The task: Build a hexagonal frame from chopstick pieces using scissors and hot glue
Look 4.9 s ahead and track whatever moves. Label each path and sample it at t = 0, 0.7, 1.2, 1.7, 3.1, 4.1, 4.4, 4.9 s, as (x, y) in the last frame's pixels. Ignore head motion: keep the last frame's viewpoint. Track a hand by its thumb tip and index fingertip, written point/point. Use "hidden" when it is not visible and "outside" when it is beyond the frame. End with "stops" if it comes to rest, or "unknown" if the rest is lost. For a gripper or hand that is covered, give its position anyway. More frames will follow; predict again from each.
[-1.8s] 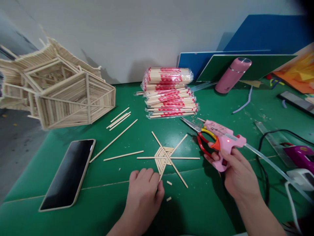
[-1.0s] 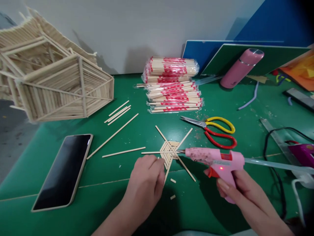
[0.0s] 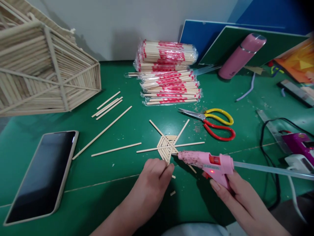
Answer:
pink hot glue gun: (212, 165) (211, 163) (211, 163) (214, 163) (215, 161) stops
left hand: (171, 176)/(175, 170) (170, 176)/(174, 175) stops
right hand: (215, 187)/(208, 175) (214, 186)/(208, 177) (214, 184)/(206, 172) (217, 185)/(209, 173) (216, 182)/(208, 165) (219, 182)/(210, 168) (221, 183)/(213, 173) (220, 184)/(213, 175)

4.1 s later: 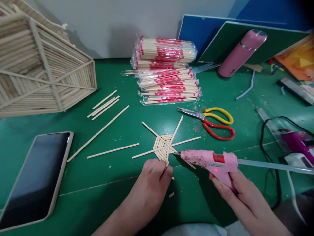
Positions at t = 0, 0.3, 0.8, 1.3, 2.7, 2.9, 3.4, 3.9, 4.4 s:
pink hot glue gun: (216, 163) (218, 163) (217, 163) (220, 163) (223, 153) (256, 132) (255, 120) (239, 111) (239, 111)
short cut chopstick piece: (167, 165) (167, 164) (167, 164) (167, 165) (167, 165) (167, 165) (168, 164) (174, 163) (173, 164)
left hand: (169, 175)/(171, 178) (169, 175)/(172, 178) (169, 175)/(171, 177) (169, 176)/(172, 178) (170, 175)/(172, 176) (169, 176)/(173, 173) (163, 176)/(170, 155) (168, 171)/(175, 170) (167, 170)/(176, 158)
right hand: (219, 184)/(209, 168) (221, 185)/(213, 174) (220, 185)/(213, 176) (222, 185)/(218, 182) (221, 171)/(216, 170) (241, 146)/(245, 148) (248, 126)/(251, 125) (226, 135)/(223, 125) (180, 166)/(175, 166)

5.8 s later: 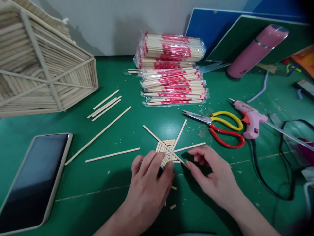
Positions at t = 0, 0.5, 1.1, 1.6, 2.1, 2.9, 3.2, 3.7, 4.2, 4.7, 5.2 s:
left hand: (170, 173)/(173, 165) (179, 179)/(179, 166) (172, 171)/(173, 158) (171, 164)/(178, 155) (171, 164)/(178, 154) (173, 165)/(176, 154) (173, 164)/(178, 155) (175, 161)/(176, 154) (175, 161)/(179, 155) (172, 165)/(176, 154) (172, 165)/(177, 156)
right hand: (190, 163)/(189, 155) (192, 163)/(191, 162) (187, 166)/(187, 164) (183, 163)/(186, 163) (187, 163)/(185, 163) (185, 165)/(180, 165) (188, 164)/(185, 159) (187, 164)/(184, 155) (186, 164)/(184, 155) (186, 166)/(181, 162) (183, 165)/(174, 156)

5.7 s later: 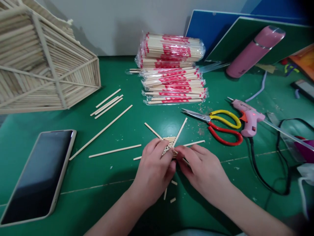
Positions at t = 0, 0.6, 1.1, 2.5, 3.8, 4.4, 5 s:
left hand: (171, 161)/(178, 154) (170, 160)/(176, 154) (170, 160)/(177, 155) (170, 163)/(177, 155) (177, 156)/(176, 151) stops
right hand: (181, 159)/(175, 151) (182, 159)/(174, 154) (181, 158)/(175, 157) (179, 158)/(171, 154) (187, 158)/(182, 148) (187, 158)/(183, 150) (188, 158)/(184, 152)

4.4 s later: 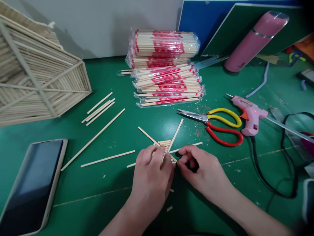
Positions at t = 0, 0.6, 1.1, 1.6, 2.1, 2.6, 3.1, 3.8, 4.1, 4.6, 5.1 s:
left hand: (172, 164)/(171, 156) (171, 164)/(172, 157) (169, 165)/(171, 162) (168, 165)/(169, 151) (168, 167)/(172, 158) (169, 165)/(172, 158) (171, 164)/(172, 159) (170, 164)/(172, 157) (171, 166)/(173, 156) (166, 170)/(172, 164) (169, 166)/(170, 155)
right hand: (184, 164)/(179, 155) (184, 163)/(180, 157) (184, 164)/(179, 155) (183, 164)/(178, 151) stops

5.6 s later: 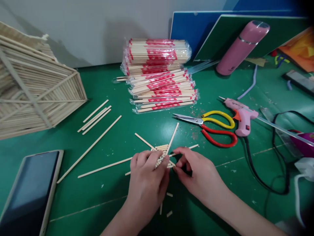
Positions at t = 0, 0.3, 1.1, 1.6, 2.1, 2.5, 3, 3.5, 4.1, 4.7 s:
left hand: (165, 167)/(171, 159) (167, 168)/(171, 160) (168, 168)/(171, 159) (168, 168)/(169, 159) (168, 169)/(170, 159) (168, 170)/(171, 159) (167, 180)/(171, 168) (166, 179)/(171, 167) (118, 185)/(111, 212) (166, 171)/(169, 164)

